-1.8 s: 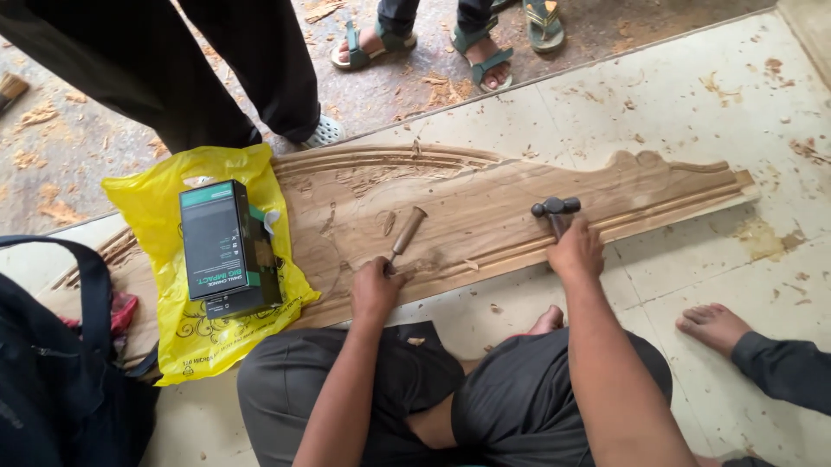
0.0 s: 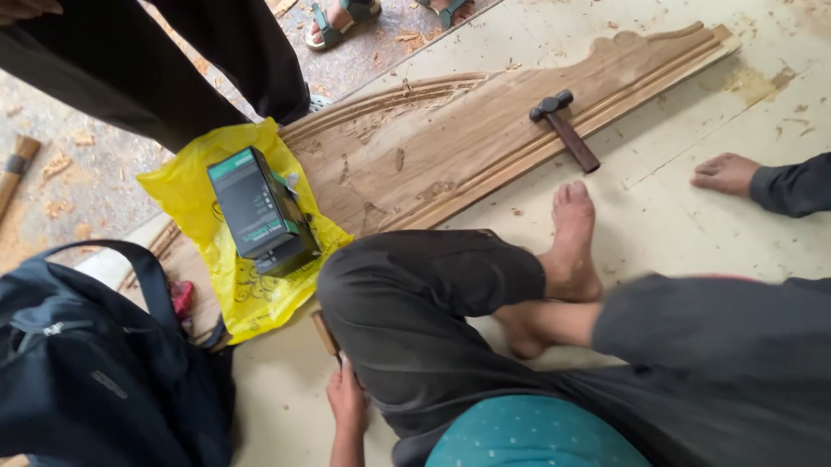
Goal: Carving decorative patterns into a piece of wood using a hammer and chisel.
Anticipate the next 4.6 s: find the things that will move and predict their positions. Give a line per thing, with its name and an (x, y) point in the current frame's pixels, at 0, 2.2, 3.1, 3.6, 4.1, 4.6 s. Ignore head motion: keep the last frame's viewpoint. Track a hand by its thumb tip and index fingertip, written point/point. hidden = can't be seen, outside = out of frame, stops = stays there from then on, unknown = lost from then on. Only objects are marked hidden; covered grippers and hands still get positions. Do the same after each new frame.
ball-peen hammer with dark handle: (562, 126) (574, 146) (595, 170) (578, 46) (465, 64) (520, 104)
wood-handled chisel: (332, 346) (335, 384) (434, 166) (446, 163) (460, 159) (423, 183)
left hand: (345, 364)/(355, 373) (364, 383)/(369, 397) (468, 171)/(464, 170) (473, 182)/(467, 180) (476, 184)/(471, 180) (459, 178)/(455, 178)
right hand: (749, 283)/(724, 255) (574, 150)/(581, 148) (577, 176)/(579, 176) (557, 70)/(556, 61) (478, 79)/(480, 67) (515, 111)/(522, 107)

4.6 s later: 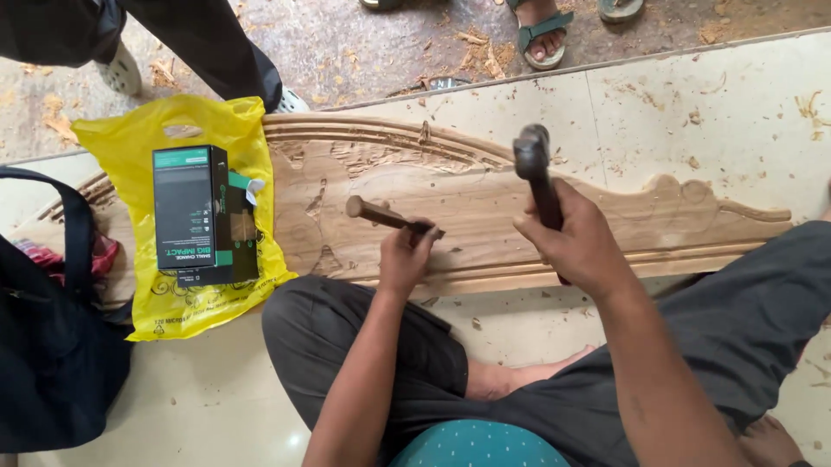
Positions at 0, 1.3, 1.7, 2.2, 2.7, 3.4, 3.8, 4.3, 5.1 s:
ball-peen hammer with dark handle: (541, 189) (362, 274) (389, 245) (642, 327) (657, 360) (639, 362) (632, 366) (667, 403) (532, 342)
wood-handled chisel: (395, 221) hidden hidden (327, 192) (505, 290) (503, 309) (503, 309) (504, 308) (471, 269)
left hand: (438, 233)/(436, 227) (433, 254)/(420, 252) (452, 283)/(447, 276) (376, 223)/(349, 187) (497, 298)/(509, 282) (523, 326)/(508, 316) (523, 322)/(510, 315) (519, 321)/(510, 314) (490, 286)/(483, 282)
right hand: (517, 221)/(530, 215) (380, 270)/(381, 263) (429, 259)/(423, 245) (603, 347)/(615, 341) (613, 371)/(626, 369) (598, 372)/(610, 370) (592, 373)/(604, 367) (605, 394)/(619, 384) (524, 359)/(537, 341)

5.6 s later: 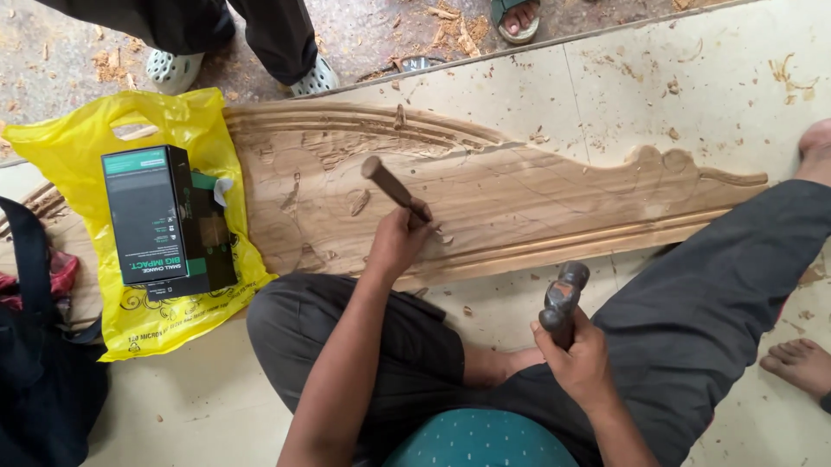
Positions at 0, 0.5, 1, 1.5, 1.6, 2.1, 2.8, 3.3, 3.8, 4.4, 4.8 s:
ball-peen hammer with dark handle: (562, 315) (609, 271) (480, 153) (557, 227) (554, 236) (488, 188) (460, 202) (378, 204) (433, 203) (357, 269) (465, 204)
wood-handled chisel: (405, 198) (447, 191) (449, 200) (389, 224) (394, 221) (387, 242) (403, 249) stops
left hand: (436, 221)/(428, 214) (456, 226)/(452, 222) (456, 228)/(452, 220) (428, 238)/(426, 240) (436, 226)/(431, 226) (438, 233)/(432, 237) (439, 238)/(432, 241) (444, 235)/(433, 223) (442, 239)/(434, 237) (449, 245)/(440, 231) (442, 234)/(436, 232)
right hand: (535, 326)/(546, 321) (564, 295)/(578, 287) (490, 188)/(503, 173) (535, 253)/(546, 252) (534, 263)/(544, 262) (463, 266)/(460, 210) (469, 237)/(479, 215) (391, 264)/(383, 237) (457, 247)/(460, 221) (376, 284)/(373, 245) (474, 247)/(486, 221)

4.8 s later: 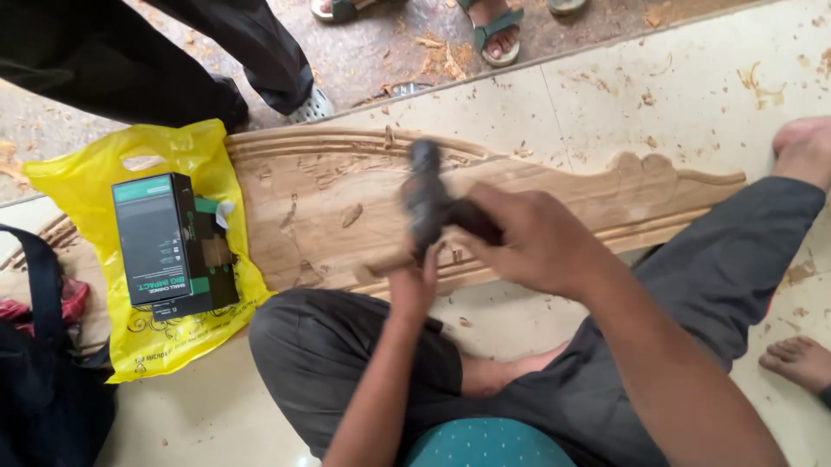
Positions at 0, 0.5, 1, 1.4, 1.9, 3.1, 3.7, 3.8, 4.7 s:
ball-peen hammer with dark handle: (449, 211) (506, 230) (304, 243) (433, 231) (552, 229) (707, 131) (553, 136) (576, 155) (619, 146)
wood-handled chisel: (400, 262) (401, 270) (411, 279) (420, 286) (429, 202) (457, 197) (473, 216) (453, 200) (457, 196)
left hand: (439, 248)/(433, 247) (432, 255)/(425, 259) (417, 253)/(415, 256) (449, 261)/(442, 263) (451, 231)/(445, 227) (464, 229)/(455, 226) (468, 237)/(468, 230) (466, 234)/(461, 234) (471, 230)/(467, 225)
right hand: (459, 251)/(469, 226) (491, 261)/(502, 251) (366, 290)/(366, 257) (458, 254)/(464, 235) (530, 258)/(541, 252) (632, 167)/(651, 159) (526, 171)/(545, 169) (540, 186)/(555, 181) (576, 177)/(592, 169)

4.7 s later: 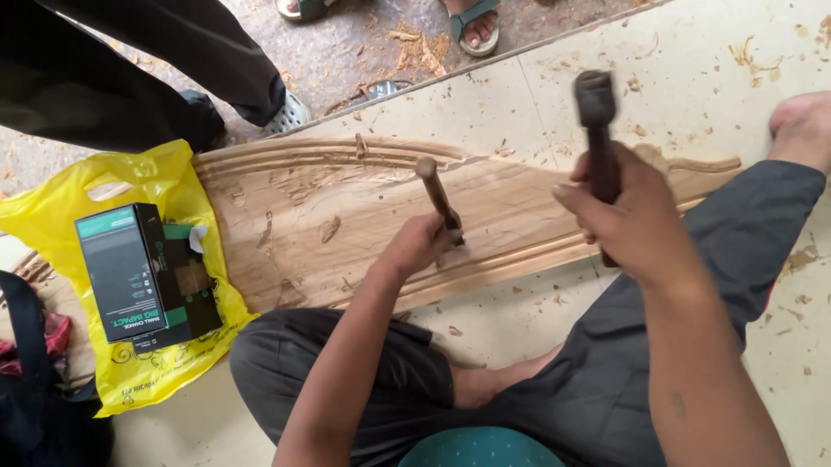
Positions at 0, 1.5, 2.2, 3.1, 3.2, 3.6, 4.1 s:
ball-peen hammer with dark handle: (601, 156) (514, 176) (794, 186) (791, 226) (788, 186) (608, 148) (820, 217)
wood-handled chisel: (443, 205) (474, 213) (474, 203) (487, 203) (489, 200) (492, 225) (495, 207)
left hand: (460, 239)/(456, 233) (471, 244)/(471, 236) (481, 235)/(476, 231) (493, 232)/(486, 231) (493, 232)/(487, 229) (490, 248)/(495, 238) (500, 235)/(495, 231)
right hand: (558, 192)/(575, 181) (534, 207)/(541, 195) (629, 191)/(630, 176) (742, 166)/(767, 147) (724, 157)/(755, 142) (574, 191)/(596, 185) (806, 122)/(774, 135)

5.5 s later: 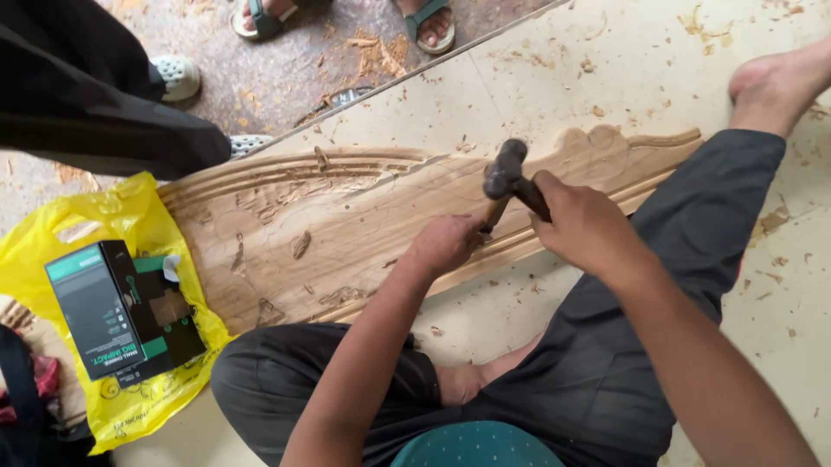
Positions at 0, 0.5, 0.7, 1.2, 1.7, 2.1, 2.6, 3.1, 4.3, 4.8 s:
ball-peen hammer with dark handle: (521, 187) (556, 250) (525, 240) (395, 159) (440, 79) (456, 167) (479, 200) (314, 163) (385, 85) (378, 178)
wood-handled chisel: (492, 215) (379, 214) (392, 207) (405, 208) (413, 201) (411, 282) (368, 237) (372, 233) (387, 227) (402, 224)
left hand: (481, 237)/(482, 230) (409, 236)/(403, 230) (412, 235)/(405, 227) (417, 241)/(408, 233) (423, 243)/(411, 230) (413, 301)/(410, 297) (395, 254)/(387, 251) (406, 257)/(391, 258) (410, 247)/(403, 242) (424, 254)/(412, 249)
right hand: (539, 196)/(550, 184) (530, 266)/(543, 261) (499, 258)/(510, 251) (413, 155)/(412, 142) (437, 135)/(440, 124) (449, 196)/(463, 187) (456, 226)/(469, 218) (372, 181)/(359, 171) (351, 128)/(362, 104) (393, 178)/(388, 165)

